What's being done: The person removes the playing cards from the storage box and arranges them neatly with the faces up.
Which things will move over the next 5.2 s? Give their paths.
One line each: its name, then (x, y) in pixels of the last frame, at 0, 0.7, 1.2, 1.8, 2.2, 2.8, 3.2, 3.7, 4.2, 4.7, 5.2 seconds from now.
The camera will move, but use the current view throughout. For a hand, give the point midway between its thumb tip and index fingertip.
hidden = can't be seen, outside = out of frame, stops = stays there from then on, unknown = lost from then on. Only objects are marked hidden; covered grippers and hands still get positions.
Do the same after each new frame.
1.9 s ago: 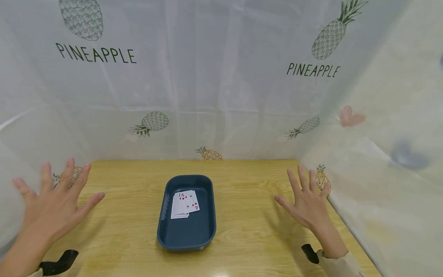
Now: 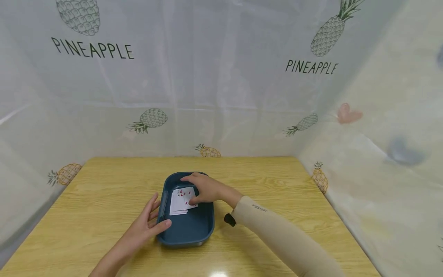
red four playing card: (188, 198) (187, 198) (187, 198) (188, 192) (208, 177) (234, 184) (229, 189) (228, 189) stops
left hand: (161, 208) (164, 214) stops
right hand: (184, 193) (183, 201) (183, 203) (184, 194) (205, 180) (231, 185) (227, 191) (227, 192) (223, 181) (191, 190) (183, 199)

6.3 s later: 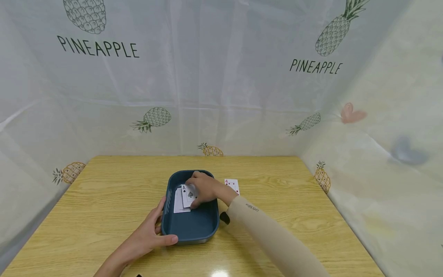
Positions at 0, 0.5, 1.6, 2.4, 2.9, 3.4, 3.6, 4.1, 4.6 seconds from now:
ace of spades playing card: (189, 195) (206, 179) (249, 188) (248, 189) stops
right hand: (187, 198) (204, 181) (250, 190) (248, 192) (249, 192) (248, 191) (245, 188) (211, 180) (190, 194)

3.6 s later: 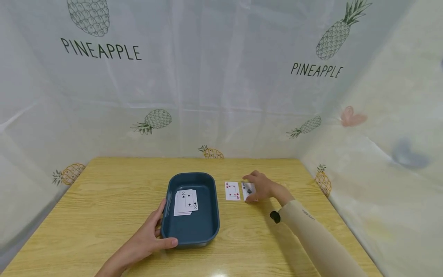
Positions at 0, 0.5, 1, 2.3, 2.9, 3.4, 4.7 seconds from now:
two of spades playing card: (190, 200) (190, 200) (190, 200) (189, 200) (188, 198) (208, 181) (267, 193)
right hand: (245, 190) (212, 182) (190, 196) (188, 202) (188, 199) (209, 183) (270, 196)

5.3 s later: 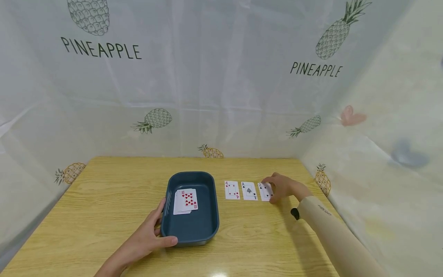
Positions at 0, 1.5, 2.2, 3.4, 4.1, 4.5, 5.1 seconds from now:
ten of hearts playing card: (189, 199) (189, 199) (189, 199) (192, 191) (259, 182) (281, 188) (282, 192)
right hand: (268, 195) (210, 184) (186, 201) (191, 193) (260, 184) (282, 191) (285, 195)

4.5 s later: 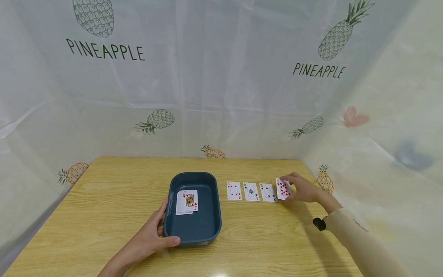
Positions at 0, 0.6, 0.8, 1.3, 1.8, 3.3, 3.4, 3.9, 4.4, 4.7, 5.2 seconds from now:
jack of hearts playing card: (190, 200) (190, 200) (190, 200) (190, 200) (190, 200) (189, 200) (190, 200) (189, 201) (192, 198) (201, 187) (259, 183)
right hand: (285, 192) (287, 196) (287, 196) (287, 197) (285, 194) (187, 201) (187, 202) (189, 205) (191, 200) (202, 189) (261, 185)

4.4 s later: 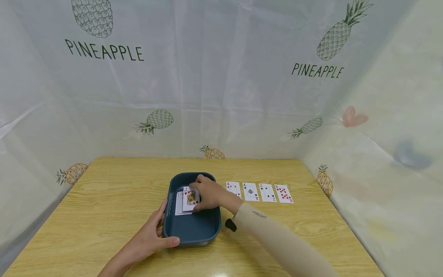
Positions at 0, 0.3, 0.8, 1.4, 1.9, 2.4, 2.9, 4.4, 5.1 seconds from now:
jack of hearts playing card: (191, 199) (201, 187) (258, 183) (299, 191) (300, 195) stops
right hand: (190, 200) (201, 190) (260, 186) (301, 196) (303, 198) (301, 197) (301, 195) (186, 201) (186, 205)

